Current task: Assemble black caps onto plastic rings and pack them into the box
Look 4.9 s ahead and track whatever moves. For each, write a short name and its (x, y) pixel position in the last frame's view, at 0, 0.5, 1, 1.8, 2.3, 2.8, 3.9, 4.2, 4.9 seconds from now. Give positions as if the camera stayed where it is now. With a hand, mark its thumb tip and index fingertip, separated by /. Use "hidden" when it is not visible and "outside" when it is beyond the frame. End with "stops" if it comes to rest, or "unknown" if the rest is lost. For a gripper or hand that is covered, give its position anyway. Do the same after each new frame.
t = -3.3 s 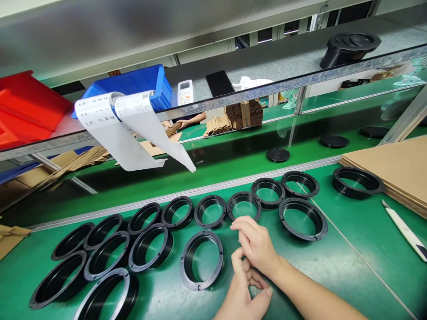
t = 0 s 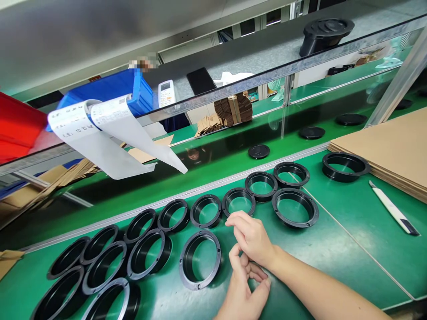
black louvered cap: (259, 151) (259, 151) (247, 151) (232, 169) (250, 264) (258, 269) stops
left hand: (268, 277)/(246, 247) (265, 279)/(248, 249) (265, 277)/(252, 247) (237, 244)/(238, 226) (224, 237)/(245, 223) (236, 234)/(256, 227) (237, 232)/(263, 232) (237, 232)/(263, 233) (239, 233)/(261, 235)
right hand: (239, 226)/(226, 228) (239, 225)/(226, 227) (251, 155)/(247, 153) (237, 176)/(252, 184) (275, 274)/(270, 288) (274, 274)/(262, 254) (289, 282)/(266, 252) (289, 287)/(265, 253) (266, 315)/(258, 270)

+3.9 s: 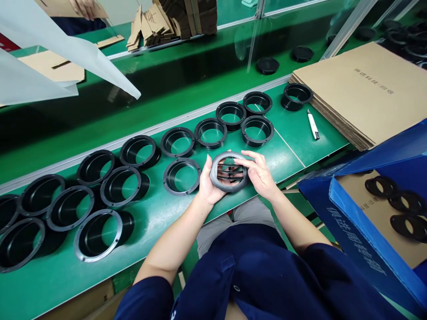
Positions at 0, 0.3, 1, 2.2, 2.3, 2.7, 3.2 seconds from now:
black louvered cap: (230, 172) (229, 171) (227, 172) (244, 141) (245, 142) (251, 143) (250, 142)
black flanged plastic ring: (257, 131) (257, 131) (257, 131) (257, 131) (257, 131) (257, 131) (244, 148)
left hand: (210, 154)/(231, 151) (210, 154)/(231, 152) (211, 156)/(229, 154) (219, 161)/(229, 158) (219, 161)/(228, 159) (222, 164)/(228, 161) (223, 165)/(227, 161)
right hand: (251, 170)/(235, 161) (251, 172)/(234, 162) (235, 192)/(229, 173) (240, 136)/(249, 113) (237, 140)/(245, 122) (254, 119)/(259, 101) (241, 155)/(242, 125)

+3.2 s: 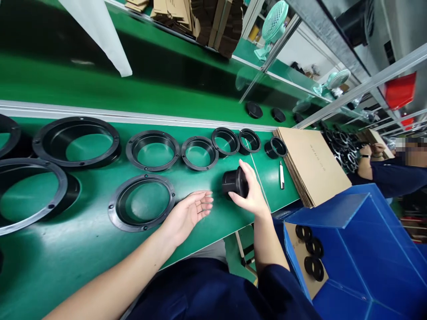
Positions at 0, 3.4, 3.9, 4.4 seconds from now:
black louvered cap: (254, 110) (254, 110) (254, 110) (234, 107)
right hand: (229, 192)/(238, 161) outside (247, 89)/(245, 95) (245, 94)/(241, 97)

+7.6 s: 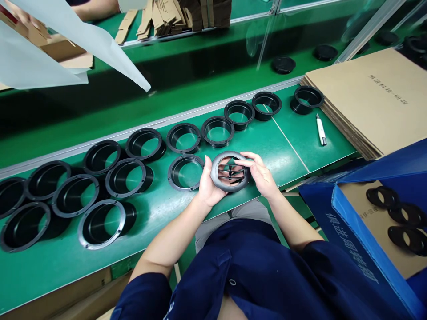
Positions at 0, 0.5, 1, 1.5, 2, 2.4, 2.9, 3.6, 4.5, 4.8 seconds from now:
black louvered cap: (230, 172) (230, 171) (230, 171) (230, 172) (230, 172) (230, 172) (230, 172) (230, 171) (231, 171) (267, 94)
left hand: (208, 156)/(232, 158) (208, 156)/(232, 158) (209, 157)/(232, 159) (209, 157)/(231, 159) (209, 157)/(232, 160) (210, 156)/(233, 159) (210, 157)/(233, 160) (210, 156)/(233, 160) (216, 159)/(233, 158) (217, 157)/(235, 159)
right hand: (252, 167)/(236, 161) (252, 167)/(236, 162) (252, 166)/(236, 162) (253, 167)/(236, 162) (253, 166)/(236, 163) (253, 168)/(236, 164) (253, 168)/(235, 165) (252, 167)/(235, 162) (229, 188)/(229, 150) (256, 105)/(273, 79)

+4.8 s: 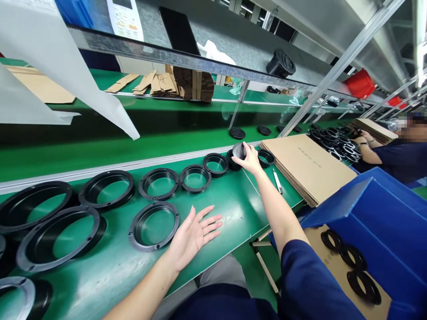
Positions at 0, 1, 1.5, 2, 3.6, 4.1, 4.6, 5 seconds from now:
black louvered cap: (240, 153) (242, 167) (204, 212) outside hidden hidden hidden hidden
black flanged plastic ring: (234, 161) (240, 172) (201, 224) outside hidden hidden hidden hidden
black flanged plastic ring: (265, 158) (265, 158) (265, 158) (265, 158) (265, 158) (265, 158) (272, 159) (240, 184)
right hand: (232, 160)/(243, 144) (238, 164)/(244, 156) unknown

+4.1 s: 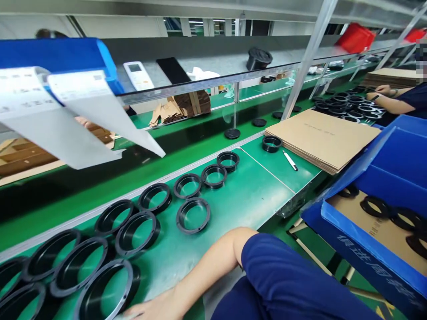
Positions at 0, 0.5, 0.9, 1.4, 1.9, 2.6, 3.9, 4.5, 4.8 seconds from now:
black louvered cap: (232, 133) (232, 133) (232, 133) (229, 134) (224, 137) (215, 188) (227, 191) stops
black flanged plastic ring: (272, 143) (276, 140) (254, 171) (238, 187) stops

